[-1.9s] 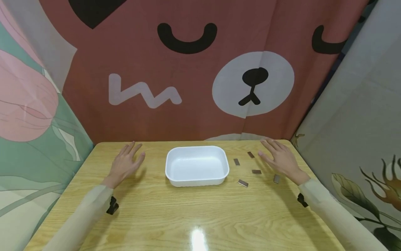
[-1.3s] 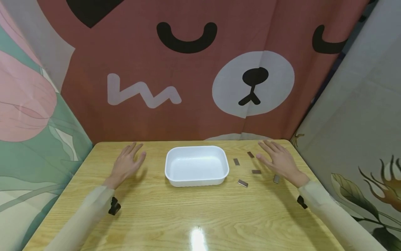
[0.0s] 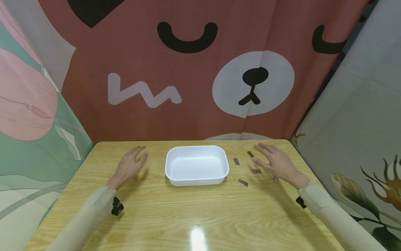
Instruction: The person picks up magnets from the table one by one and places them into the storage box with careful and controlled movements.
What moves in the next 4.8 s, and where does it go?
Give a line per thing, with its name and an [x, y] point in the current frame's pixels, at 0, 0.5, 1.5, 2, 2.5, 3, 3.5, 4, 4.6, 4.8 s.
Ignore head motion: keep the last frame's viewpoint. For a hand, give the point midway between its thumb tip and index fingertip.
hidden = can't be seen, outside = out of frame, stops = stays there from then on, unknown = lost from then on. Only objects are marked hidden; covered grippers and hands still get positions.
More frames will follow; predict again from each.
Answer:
right hand: [256, 154] [253, 158] [248, 168] [248, 172] [248, 176] [247, 180] [246, 180] [245, 182] stops

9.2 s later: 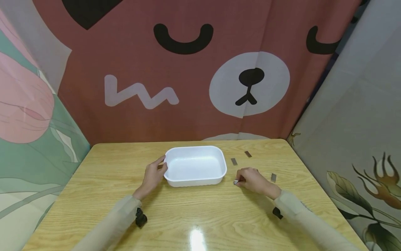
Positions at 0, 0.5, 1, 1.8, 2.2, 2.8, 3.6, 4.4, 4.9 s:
small flat silver magnet: [236, 183] [236, 183] [236, 182] [235, 183] [235, 184] [234, 183] [233, 176] [229, 170] [227, 168]
right hand: [239, 184] [239, 184] [239, 185] [236, 185] [235, 185] [234, 183] [234, 177] [231, 169] [229, 168]

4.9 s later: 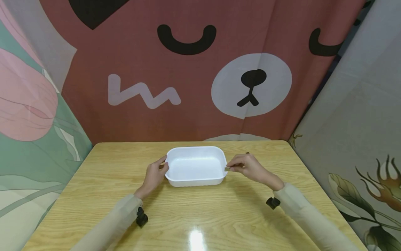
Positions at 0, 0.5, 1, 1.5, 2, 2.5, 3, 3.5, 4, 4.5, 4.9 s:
small flat silver magnet: [228, 169] [223, 168] [213, 171] [208, 171] [203, 173] [198, 174] [191, 175] [185, 177] [182, 178] [178, 179] [178, 178]
right hand: [230, 169] [224, 168] [215, 170] [210, 171] [205, 172] [200, 173] [193, 174] [187, 176] [184, 177] [181, 178] [180, 179]

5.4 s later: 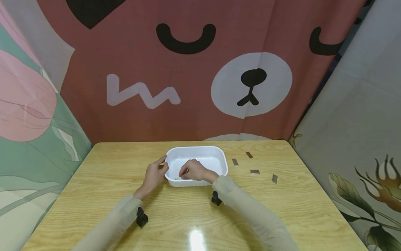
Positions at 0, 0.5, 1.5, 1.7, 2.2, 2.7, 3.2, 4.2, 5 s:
right hand: [181, 178] [181, 176] [181, 178] [181, 178] [183, 176] [186, 176] [190, 176] [194, 175] [197, 176]

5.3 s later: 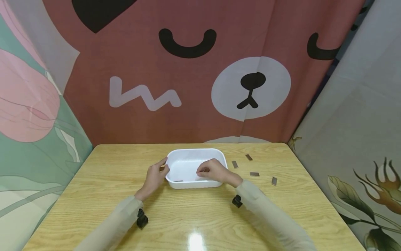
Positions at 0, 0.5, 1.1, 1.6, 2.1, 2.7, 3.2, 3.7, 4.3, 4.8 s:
right hand: [199, 175] [203, 172] [207, 169] [209, 168] [214, 167] [219, 165] [224, 164] [231, 166] [240, 168] [246, 169]

